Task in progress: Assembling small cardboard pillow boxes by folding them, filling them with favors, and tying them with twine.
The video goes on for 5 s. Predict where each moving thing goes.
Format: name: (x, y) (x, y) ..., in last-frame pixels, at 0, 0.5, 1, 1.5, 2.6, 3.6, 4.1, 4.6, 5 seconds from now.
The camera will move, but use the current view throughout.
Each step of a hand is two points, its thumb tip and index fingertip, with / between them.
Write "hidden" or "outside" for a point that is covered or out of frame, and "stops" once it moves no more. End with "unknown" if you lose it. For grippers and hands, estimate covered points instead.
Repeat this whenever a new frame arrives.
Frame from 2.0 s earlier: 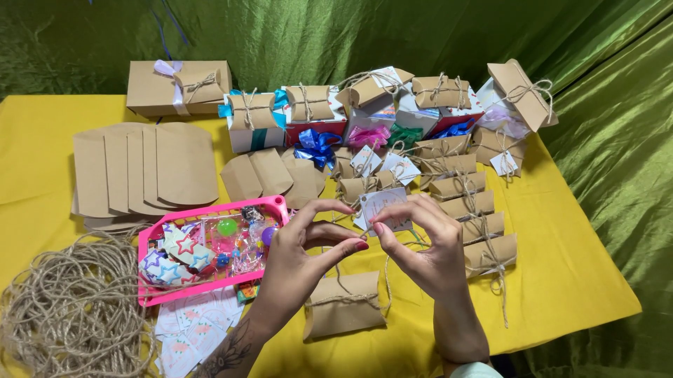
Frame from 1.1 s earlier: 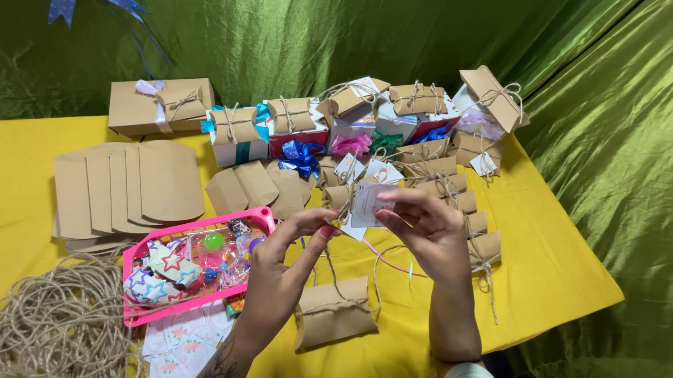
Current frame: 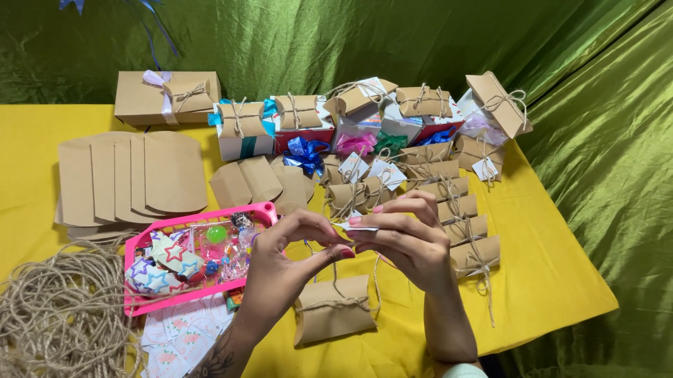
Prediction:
white paper gift tag: (357, 226) (363, 230) (369, 234) (370, 230) (372, 240) (358, 243) (339, 255) (341, 260) (344, 258)
left hand: (352, 250)/(335, 238) (352, 247)/(353, 235) (352, 251)/(351, 241) (361, 259)/(351, 235) (343, 242)/(349, 232) (338, 231)/(340, 225) (350, 239)/(349, 230) (351, 241)/(352, 232) (356, 256)/(340, 217)
right hand: (366, 246)/(357, 232) (363, 240)/(366, 232) (365, 238)/(361, 231) (362, 241)/(365, 238) (366, 238)/(367, 230) (352, 249)/(359, 239) (359, 242)/(356, 235) (361, 235)/(360, 238) (371, 235)/(370, 236)

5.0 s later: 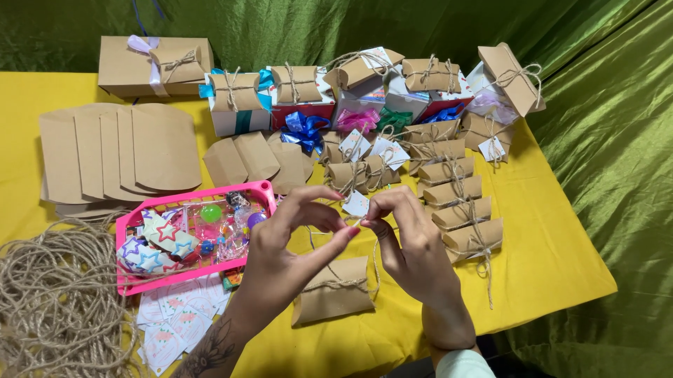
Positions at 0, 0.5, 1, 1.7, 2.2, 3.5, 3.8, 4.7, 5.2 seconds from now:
kraft pillow box tied with twine: (332, 291) (332, 291) (332, 291) (333, 290) (337, 284) (326, 276) (340, 289) (321, 272) (326, 271)
white paper gift tag: (344, 241) (348, 239) (328, 231) (345, 255) (327, 259) (310, 265) (320, 279) (317, 252) (315, 246)
piece of jute twine: (331, 271) (333, 275) (335, 275) (351, 299) (342, 276) (321, 274) (331, 291) (327, 262) (334, 258)
left hand: (358, 239)/(341, 197) (355, 238)/(340, 203) (350, 225)/(335, 197) (349, 271)/(352, 248) (331, 280)/(324, 268) (303, 278)/(295, 283) (299, 264)/(296, 287) (313, 256)/(321, 261) (318, 266)/(333, 259)
right hand: (374, 216)/(372, 218) (379, 221)/(379, 223) (377, 226)/(376, 229) outside (356, 299)/(360, 281) (338, 300)/(337, 295) (322, 348)/(326, 342) (340, 268)/(338, 272) (347, 256)/(337, 250)

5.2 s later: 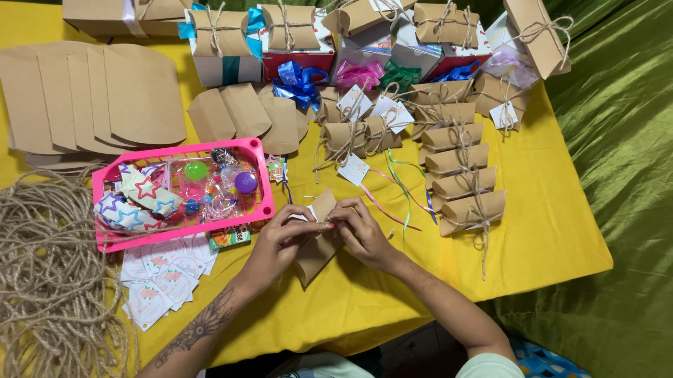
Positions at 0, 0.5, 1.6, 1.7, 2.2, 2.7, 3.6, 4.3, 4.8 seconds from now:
piece of jute twine: (326, 226) (328, 235) (320, 221) (323, 221) (318, 225) (316, 222) (308, 224) (313, 228) (314, 229)
left hand: (309, 234)/(325, 228) (314, 239)/(321, 226) (312, 237)/(309, 237) (312, 245)/(309, 244) (288, 250)/(287, 256) (291, 226)/(293, 209) (282, 244)/(297, 218) (278, 238)/(288, 234) (286, 239)/(294, 226)
right hand: (340, 224)/(330, 218) (332, 234)/(343, 230) (340, 213)/(340, 212) (346, 203)/(347, 202) (359, 205)/(361, 202) (349, 246)/(352, 236) (325, 230)/(327, 222) (353, 230)/(356, 224) (354, 238)/(355, 217)

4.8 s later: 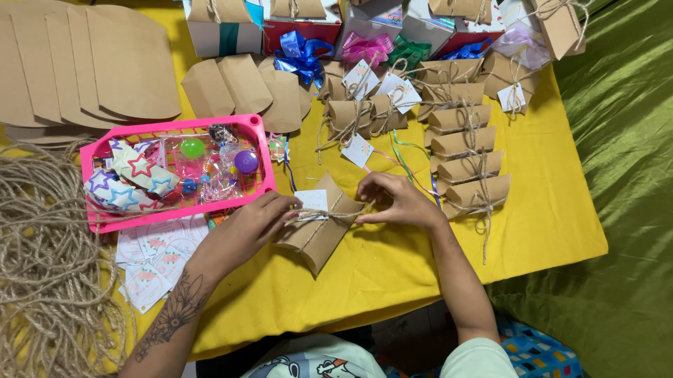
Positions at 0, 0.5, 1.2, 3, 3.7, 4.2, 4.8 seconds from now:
kraft pillow box tied with twine: (321, 225) (320, 233) (427, 179) (522, 94) stops
white paper gift tag: (310, 204) (310, 220) (411, 202) (507, 110) stops
piece of jute twine: (324, 214) (325, 224) (428, 192) (518, 94) stops
small kraft pillow box blank: (206, 88) (206, 88) (206, 88) (206, 88) (199, 94) (193, 72) (330, 179)
left hand: (290, 223)/(297, 210) (329, 257)/(309, 181) (351, 267)/(339, 209) (342, 242)/(345, 224) (332, 232)/(332, 228) (322, 218)/(326, 217) (306, 207)/(314, 173)
right hand: (358, 223)/(360, 202) (348, 214)/(342, 195) (449, 212)/(446, 175) outside/(619, 341) (185, 104)/(214, 71) (215, 81)/(229, 70) (343, 186)/(359, 167)

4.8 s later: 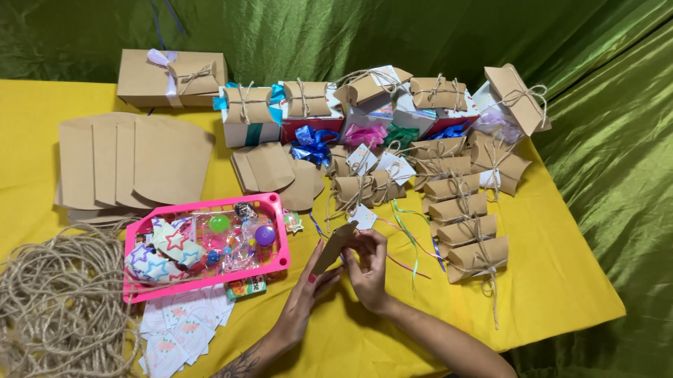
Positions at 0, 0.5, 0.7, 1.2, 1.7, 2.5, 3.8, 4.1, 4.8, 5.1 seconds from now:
small kraft pillow box blank: (334, 248) (350, 250) (347, 252) (336, 275) (334, 270) (339, 289) (321, 279) (320, 276) (333, 279) (328, 278)
left hand: (313, 276)/(319, 244) (335, 287)/(329, 250) (331, 282)/(329, 254) (321, 272)/(327, 256) (322, 275)/(319, 250) (334, 310)/(331, 267) (339, 304)/(314, 255) (333, 298)/(313, 256) (338, 305)/(335, 265) (338, 300)/(328, 254)
right hand: (346, 254)/(361, 237) (341, 277)/(360, 224) (336, 281)/(362, 230) (327, 301)/(351, 272) (339, 295)/(352, 275) (329, 305)/(348, 262) outside (368, 320)/(382, 319) (326, 319)/(350, 271) (326, 312)/(338, 266)

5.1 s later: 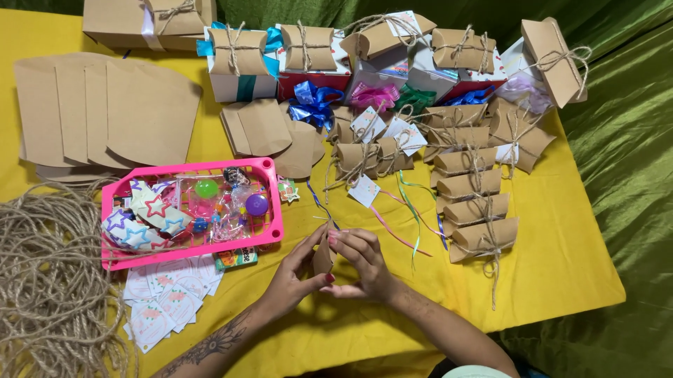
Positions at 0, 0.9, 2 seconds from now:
left hand: (334, 275)/(326, 225) (330, 269)/(340, 239) (340, 279)/(328, 237)
right hand: (321, 286)/(335, 240) (327, 270)/(339, 244) (342, 261)/(335, 242)

